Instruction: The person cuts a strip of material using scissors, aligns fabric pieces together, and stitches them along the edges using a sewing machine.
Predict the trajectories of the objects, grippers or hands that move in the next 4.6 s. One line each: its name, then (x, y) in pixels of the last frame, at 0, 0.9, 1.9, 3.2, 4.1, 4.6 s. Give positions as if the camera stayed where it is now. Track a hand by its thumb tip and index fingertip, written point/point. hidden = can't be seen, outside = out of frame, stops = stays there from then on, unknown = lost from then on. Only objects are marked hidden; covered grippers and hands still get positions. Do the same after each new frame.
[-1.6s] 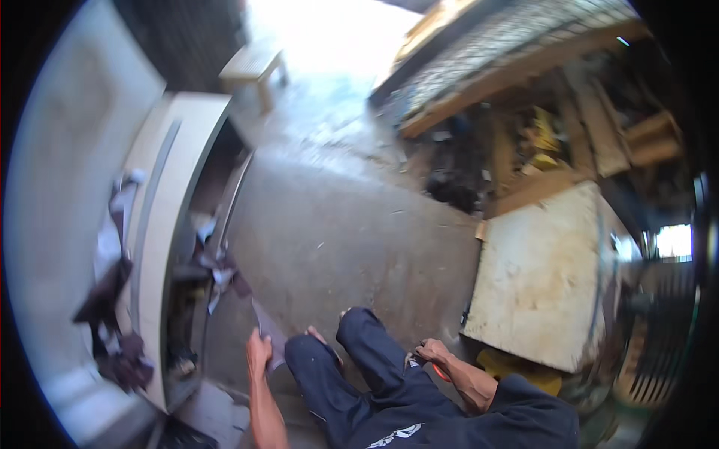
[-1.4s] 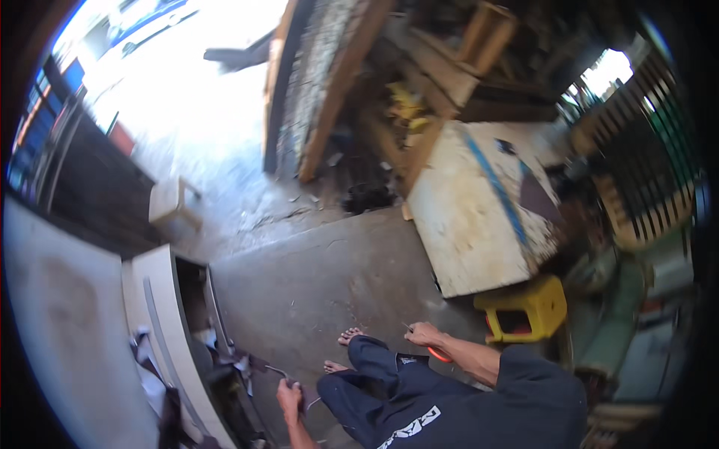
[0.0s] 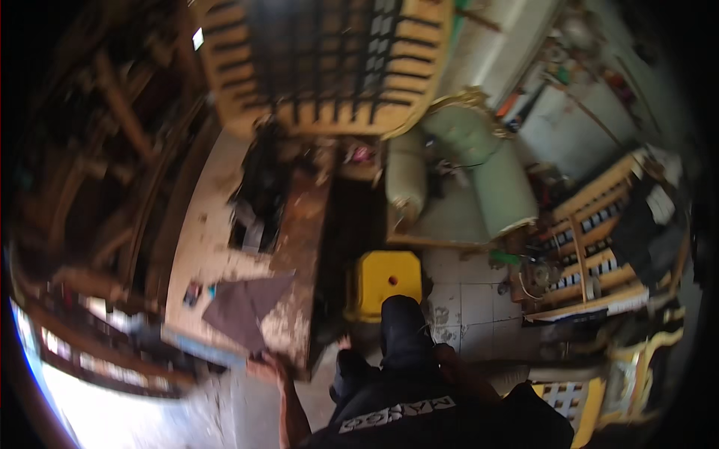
orange-handled scissors: hidden (433, 280) hidden (397, 150) (312, 200) (283, 212)
white material strip: hidden hidden hidden (360, 161) (264, 252) (299, 265)
brown triangular fabric piece: (233, 317) (236, 324) (232, 336) (238, 335) (242, 343) (242, 343)
left hand: (265, 349)/(252, 352) (259, 358)/(257, 362) (260, 364)/(260, 368) (254, 334)/(241, 330) (270, 262)/(272, 264) (308, 254)/(306, 256)
right hand: (434, 357)/(435, 358) (406, 238)/(410, 240) (360, 159)/(359, 160) (365, 156)/(365, 153) (274, 224)/(273, 219) (293, 253)/(284, 258)

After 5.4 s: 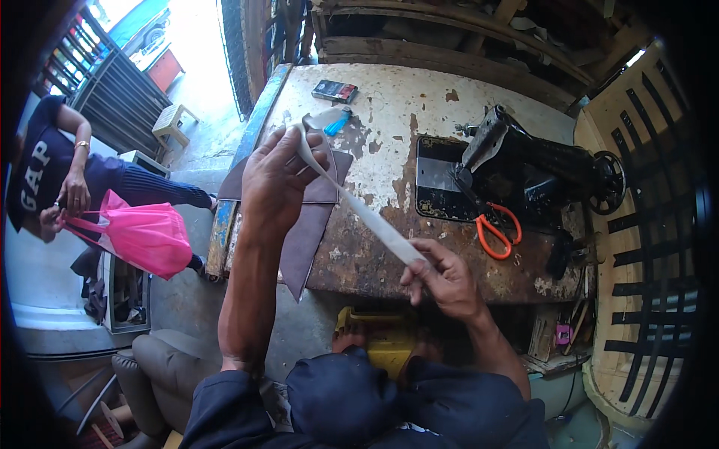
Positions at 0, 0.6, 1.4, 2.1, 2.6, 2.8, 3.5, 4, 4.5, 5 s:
orange-handled scissors: (486, 219) (486, 219) (486, 219) (486, 219) (486, 219) (486, 219) (486, 219) (486, 219) (486, 219) (477, 240)
white material strip: (357, 207) (410, 200) (476, 200) (481, 227) (487, 228) (495, 232) (499, 225) (484, 213) (438, 208) (433, 233)
left hand: (296, 130)/(309, 126) (346, 149)/(349, 144) (474, 212)/(482, 210) (479, 228)/(467, 230) (495, 236)/(495, 231) (491, 243)/(496, 235) (459, 245)/(460, 235) (436, 227)/(439, 208) (404, 166)/(413, 150) (446, 206)/(445, 189)
right hand: (414, 261)/(404, 253) (490, 259)/(486, 237) (484, 234)/(496, 206) (494, 227)/(496, 220) (507, 209)/(501, 197) (522, 202)/(515, 194) (552, 199)/(548, 190) (539, 211)/(533, 208) (470, 246)/(469, 249) (482, 266)/(487, 237)

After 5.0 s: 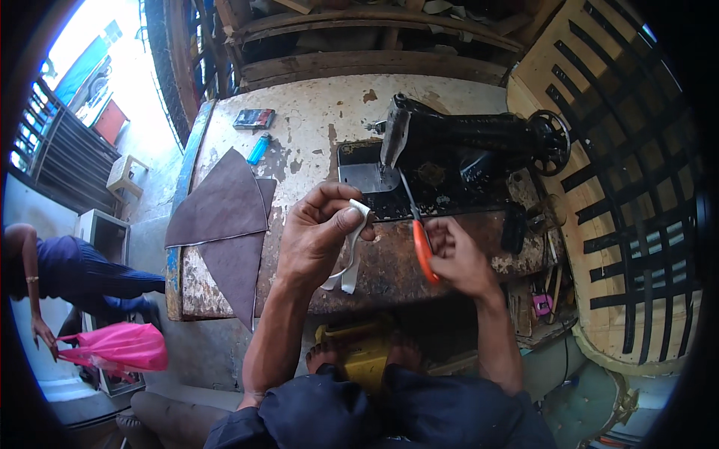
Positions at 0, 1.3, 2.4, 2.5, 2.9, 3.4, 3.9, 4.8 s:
orange-handled scissors: (419, 233) (420, 304) (559, 300) stops
white material strip: (353, 241) (357, 259) (379, 260) (404, 262) (387, 270) (398, 277) (390, 262) (323, 228)
brown triangular fabric piece: (220, 204) (220, 204) (220, 204) (220, 204) (220, 204) (220, 204) (212, 202) (251, 209)
brown triangular fabric piece with pale backing: (236, 267) (236, 267) (236, 267) (236, 267) (236, 267) (236, 267) (236, 267) (234, 290)
left hand: (357, 212)/(358, 193) (374, 253)/(372, 223) (387, 239)/(392, 237) (403, 251)/(410, 245) (387, 241)/(391, 237) (402, 253)/(409, 241) (253, 227)/(252, 216) (238, 211)/(229, 205)
right hand: (428, 259)/(428, 228) (450, 321)/(387, 293) (544, 303)/(558, 291) (491, 299)/(506, 273) (527, 295)/(521, 294) (399, 298)/(408, 261) (375, 242)/(372, 245) (312, 238)/(327, 230)

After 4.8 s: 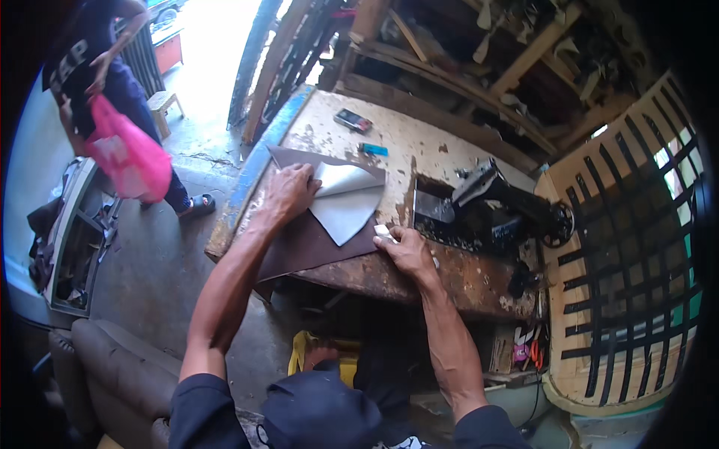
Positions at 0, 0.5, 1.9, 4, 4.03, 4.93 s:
white material strip: (384, 232) (419, 283) (456, 252) (421, 299) (421, 299) (478, 276)
brown triangular fabric piece: (335, 191) (319, 163) stops
brown triangular fabric piece with pale backing: (309, 247) (370, 262) (424, 268) (414, 250) (414, 250) (421, 248)
left hand: (319, 187)/(310, 179) (321, 169)/(303, 150) (386, 234)/(382, 227) (406, 216)/(395, 210) (406, 216)/(394, 210) (425, 234)/(430, 223)
right hand: (375, 235)/(383, 236) (409, 283)/(413, 285) (450, 254)/(448, 261) (427, 275)/(424, 282) (427, 275)/(424, 281) (468, 261)/(464, 261)

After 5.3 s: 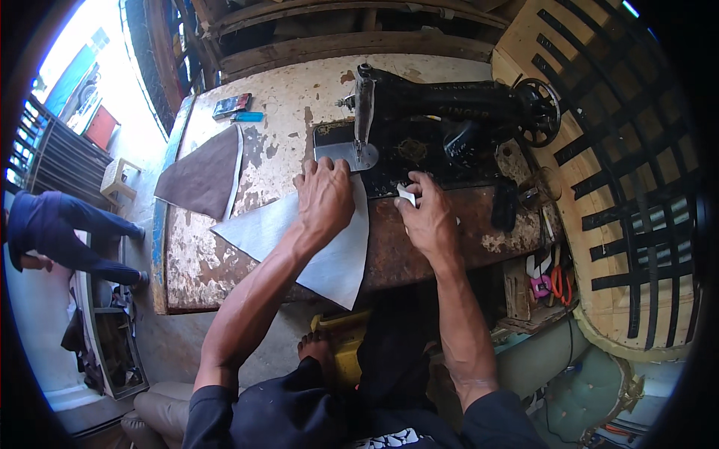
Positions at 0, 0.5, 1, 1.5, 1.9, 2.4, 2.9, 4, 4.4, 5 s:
white material strip: (406, 195) (398, 211) (378, 195) (370, 202) (369, 202) (388, 203) hidden (444, 205) stops
brown triangular fabric piece with pale backing: (315, 241) (317, 241) (323, 245) (321, 245) (321, 244) (324, 243) (313, 227) (308, 212) stops
left hand: (346, 186)/(343, 172) (342, 182)/(336, 170) (355, 183)/(351, 180) (360, 185)/(354, 180) (361, 188)/(354, 184) (362, 184)/(356, 180) (362, 198)/(360, 175) (346, 204)/(360, 170) (344, 199)/(359, 165) (345, 197)/(361, 167)
right hand: (398, 202)/(411, 177) (398, 200)/(409, 187) (382, 191)/(389, 172) (377, 189)/(381, 162) (373, 191)/(375, 175) (394, 184)/(393, 182) (416, 157)/(423, 146) (379, 168)/(384, 167) (370, 183)/(375, 180) (425, 141)/(435, 144)

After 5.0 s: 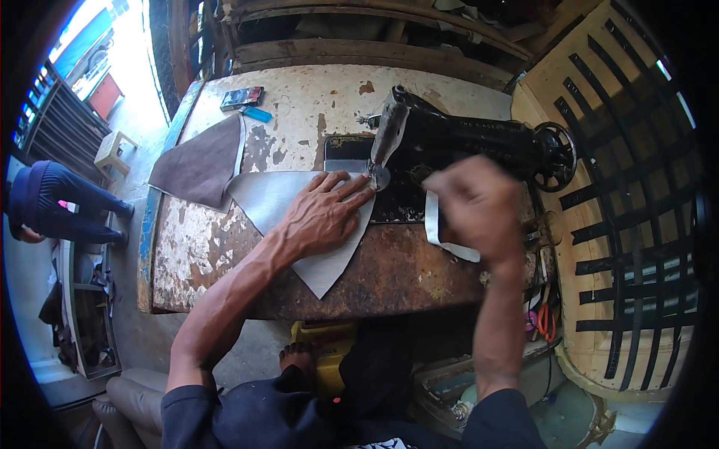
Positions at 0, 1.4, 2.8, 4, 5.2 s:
brown triangular fabric piece with pale backing: (309, 221) (316, 217) (318, 211) (322, 202) (321, 184)
left hand: (351, 215)/(371, 186) (360, 215)/(381, 184) (364, 207)/(384, 180) (368, 221)/(382, 186) (359, 224)/(372, 192)
right hand: (446, 175)/(455, 177) (412, 113)/(394, 110) (401, 138)/(394, 120) (405, 139)/(398, 113) (388, 149)/(384, 116)

